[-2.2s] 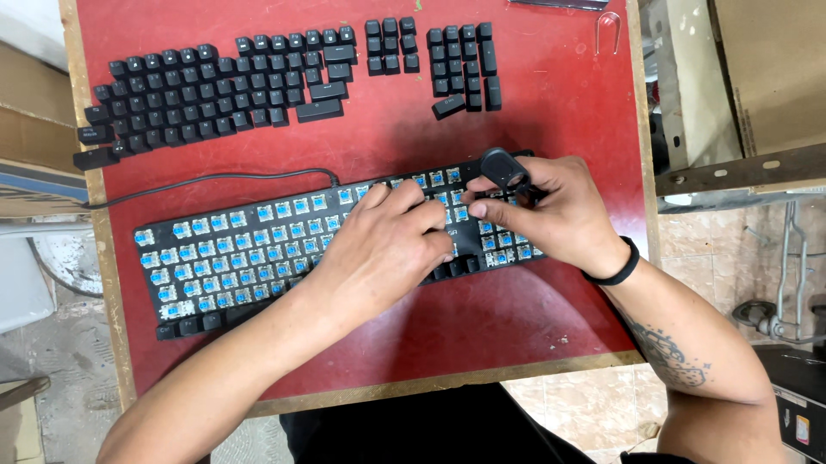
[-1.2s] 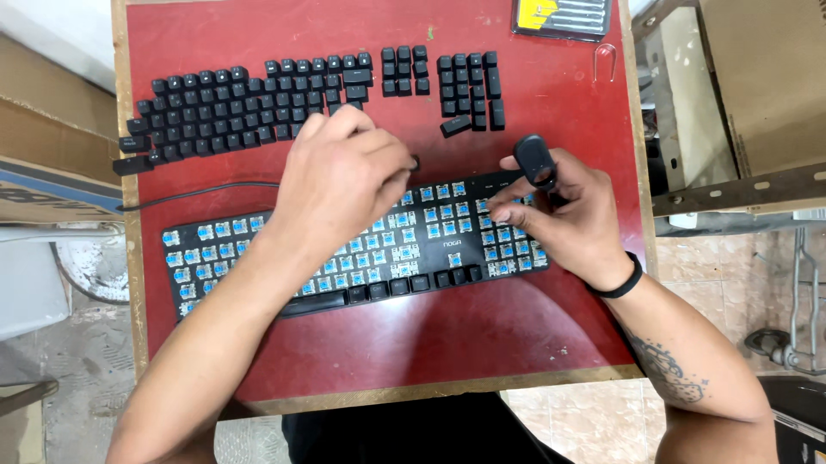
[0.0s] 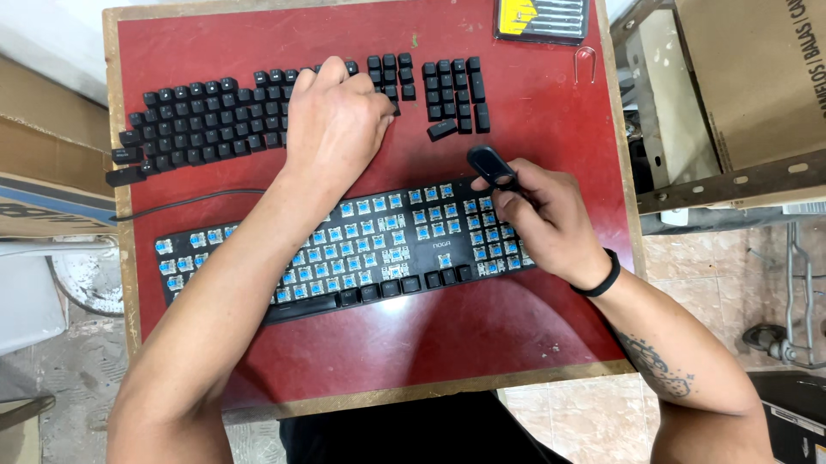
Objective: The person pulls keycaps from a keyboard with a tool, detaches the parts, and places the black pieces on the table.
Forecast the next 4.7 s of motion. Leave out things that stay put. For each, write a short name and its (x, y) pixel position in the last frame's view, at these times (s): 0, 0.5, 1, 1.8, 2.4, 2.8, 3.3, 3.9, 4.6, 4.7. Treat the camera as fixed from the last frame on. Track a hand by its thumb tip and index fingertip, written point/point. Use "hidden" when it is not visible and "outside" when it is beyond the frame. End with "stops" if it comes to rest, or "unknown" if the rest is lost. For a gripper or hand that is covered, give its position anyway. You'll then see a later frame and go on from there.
black wire keycap puller: (496, 170) (491, 197) (453, 276) (455, 249) (486, 248) (519, 201) (482, 188) (483, 194) (486, 201) (488, 201)
black keycap: (432, 280) (432, 280) (432, 280) (412, 278) (407, 273) (415, 252) (426, 225) (420, 228) (434, 240) (435, 239)
blue keyboard switch: hidden hidden hidden hidden (397, 280) (405, 260) (415, 234) (408, 233) hidden hidden
left hand: (388, 112)/(382, 116) (423, 256)/(415, 241) (409, 302)/(409, 277) (398, 307)/(391, 279) (405, 272)/(392, 266) (393, 230)/(389, 236) (404, 218)/(401, 230) (395, 234)/(393, 235) (406, 241)/(395, 248) (411, 237)/(401, 247)
right hand: (508, 196)/(478, 191) (470, 221)/(458, 213) (443, 292)/(431, 280) (443, 268)/(432, 260) (461, 257)/(451, 253) (518, 221)/(494, 228) (422, 233)/(475, 228) (417, 240)/(473, 238) (424, 253)/(478, 243) (426, 252)/(480, 242)

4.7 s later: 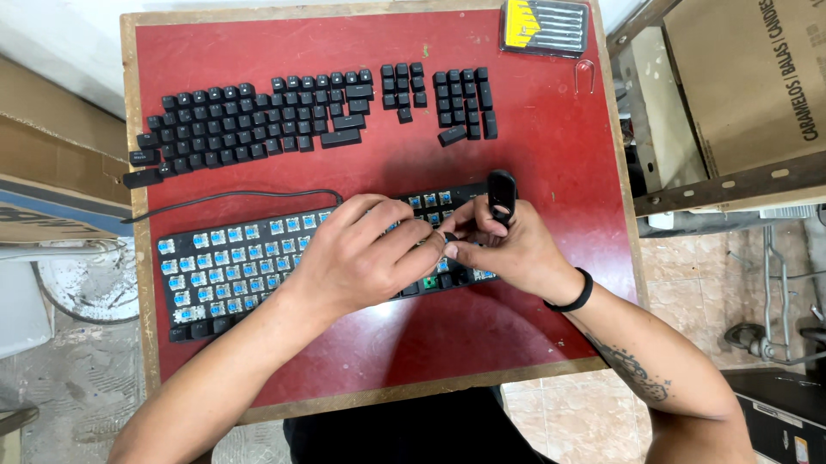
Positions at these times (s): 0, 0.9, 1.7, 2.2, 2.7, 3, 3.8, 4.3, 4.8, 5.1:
black wire keycap puller: (502, 201) (527, 181) (516, 189) (498, 219) (497, 222) (513, 208) (526, 179) (513, 182) (470, 264) (461, 284)
black keycap: (449, 238) (466, 217) (460, 220) (452, 227) (442, 234) (428, 200) (398, 131) (391, 133) stops
left hand: (437, 234)/(425, 243) (439, 279)/(429, 277) (431, 287)/(418, 289) (439, 242)/(439, 237) (432, 231)/(421, 245) (415, 212)/(408, 211) (388, 128)/(383, 130) (421, 225)/(411, 210) (421, 303)/(421, 277) (419, 300)/(420, 275)
right hand: (443, 250)/(495, 240) (461, 228)/(519, 223) (454, 234)/(511, 228) (450, 243)/(503, 245) (445, 241)/(495, 249) (453, 229)/(503, 240) (484, 199)/(510, 215) (502, 210)/(476, 220) (455, 280)/(451, 267) (446, 287)/(440, 282)

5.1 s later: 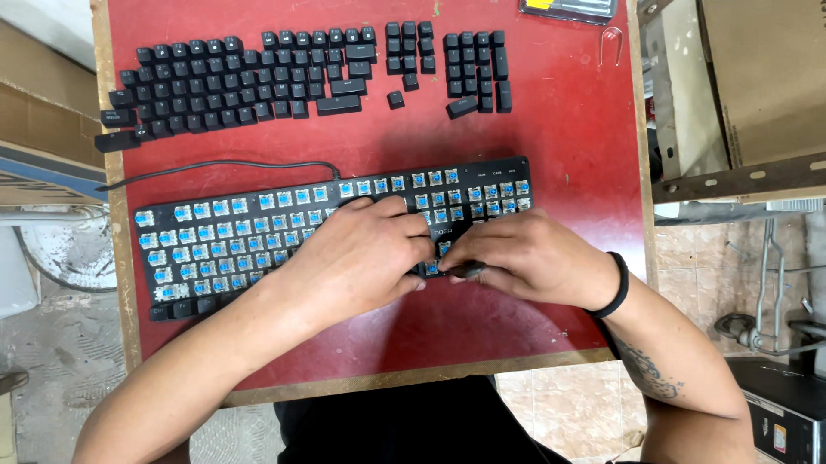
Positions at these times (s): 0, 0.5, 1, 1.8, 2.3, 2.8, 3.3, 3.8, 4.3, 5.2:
black wire keycap puller: (466, 269) (520, 209) (542, 242) (556, 171) (494, 200) (521, 179) (515, 184) (513, 186) (511, 187) (485, 198)
black keycap: (447, 258) (444, 246) (446, 233) (447, 218) (456, 234) (476, 208) (476, 209) hidden hidden hidden
blue keyboard switch: hidden (445, 251) (443, 233) (436, 221) hidden hidden hidden hidden hidden (449, 265)
left hand: (419, 284)/(421, 257) (431, 275)/(427, 241) (446, 244)/(444, 232) (442, 228)/(435, 211) (441, 231)/(426, 236) (451, 272)/(437, 275) (446, 271)/(438, 274) (451, 261)/(433, 274) (451, 260)/(432, 267) (462, 229)/(450, 231)
right hand: (451, 272)/(444, 267) (495, 225)/(485, 219) (504, 247)/(495, 242) (531, 199)/(520, 199) (461, 237)/(463, 216) (478, 213)/(479, 187) (473, 216)/(474, 190) (472, 217)/(473, 191) (470, 219)/(472, 193) (460, 238)/(474, 173)

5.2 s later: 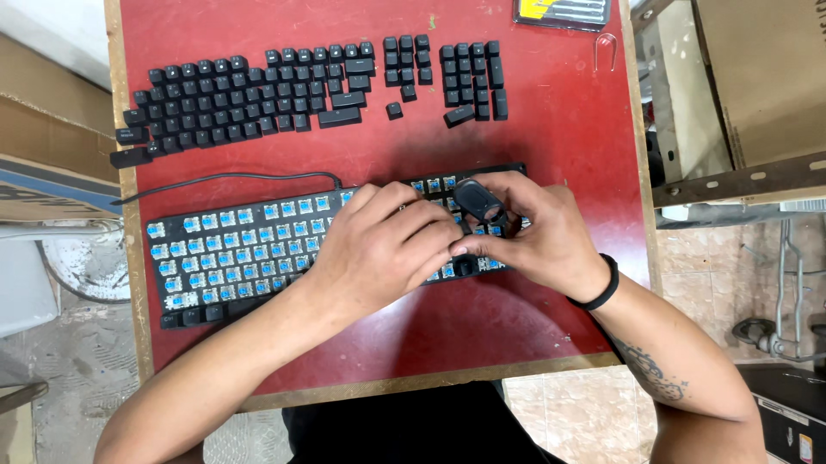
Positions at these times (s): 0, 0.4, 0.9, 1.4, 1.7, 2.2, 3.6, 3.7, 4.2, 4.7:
black wire keycap puller: (480, 204) (501, 179) (505, 178) (505, 170) (503, 172) (507, 163) (486, 281) (486, 279) (489, 276) (558, 230)
black keycap: hidden (411, 169) (423, 134) (416, 108) stops
black keycap: (465, 267) (465, 267) (465, 267) (465, 267) (465, 267) (465, 267) hidden hidden hidden (492, 254)
left hand: (457, 234)/(446, 237) (397, 178)/(397, 170) (407, 130)/(401, 133) (401, 107)/(396, 107) (403, 108)/(393, 110) (390, 109)/(378, 98) (432, 287)/(419, 260) (432, 286)/(419, 261) (435, 283)/(416, 261) (438, 279)/(425, 254)
right hand: (457, 244)/(469, 180) (466, 220)/(482, 172) (471, 212)/(488, 177) (473, 206)/(485, 171) (475, 205)/(486, 173) (487, 188)/(489, 171) (475, 278)/(459, 276) (478, 276)/(458, 275) (480, 275)/(464, 278) (535, 243)/(518, 241)

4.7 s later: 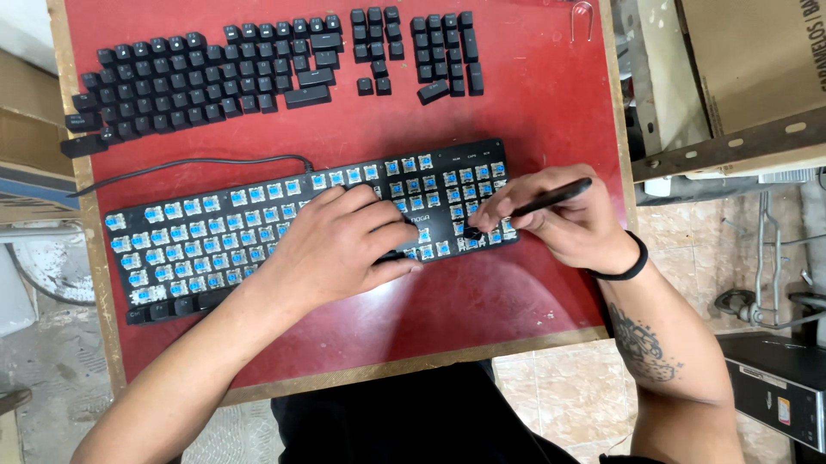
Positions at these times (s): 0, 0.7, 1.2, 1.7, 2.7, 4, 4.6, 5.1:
black wire keycap puller: (536, 204) (535, 151) (534, 154) (542, 154) (539, 158) (338, 179) (120, 293) (109, 326)
black keycap: (472, 233) (443, 215) (397, 126) (404, 110) (405, 88) (395, 92) stops
left hand: (418, 261)/(404, 236) (448, 234)/(440, 231) (386, 134)/(390, 125) (390, 125)/(391, 108) (397, 86)/(388, 77) (105, 327)/(117, 310) (113, 329)/(127, 312) (118, 327)/(120, 313)
right hand: (512, 217)/(496, 216) (521, 168)/(503, 162) (520, 173)/(506, 162) (526, 173)/(510, 161) (527, 178)/(510, 164) (333, 219)/(326, 199) (113, 314)/(97, 294) (96, 335)/(96, 326)

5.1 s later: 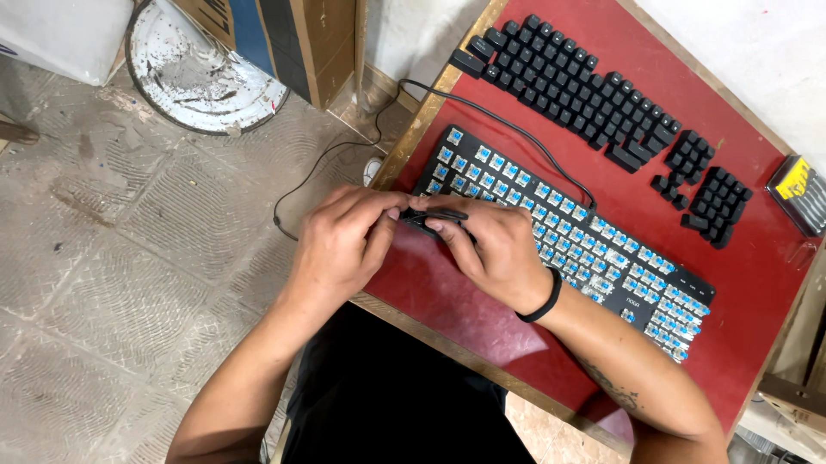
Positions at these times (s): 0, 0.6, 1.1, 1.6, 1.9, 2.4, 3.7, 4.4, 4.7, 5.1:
black wire keycap puller: (438, 215) (444, 216) (455, 216) (469, 219) (468, 226) (471, 286) (525, 189) (549, 173) stops
wider black keycap: (409, 218) hidden hidden (415, 227) (414, 229) (395, 227) (479, 197) (502, 183) stops
blue keyboard switch: hidden hidden hidden hidden hidden (387, 231) (399, 197) (422, 220) stops
left hand: (396, 208)/(409, 200) (400, 208)/(406, 199) (410, 230)/(417, 204) (419, 233)/(430, 206) (417, 237)/(424, 206) (390, 233)/(397, 189) (399, 202)/(396, 182) (420, 218)/(420, 215) (417, 214)/(415, 216) (419, 213)/(410, 213)
right hand: (429, 215)/(420, 204) (436, 215)/(418, 207) (449, 216)/(433, 207) (463, 220)/(445, 212) (465, 224)/(445, 221) (456, 278)/(433, 282) (469, 213)/(473, 185) (485, 198)/(490, 168) (487, 196)/(493, 168) (490, 194)/(496, 165)

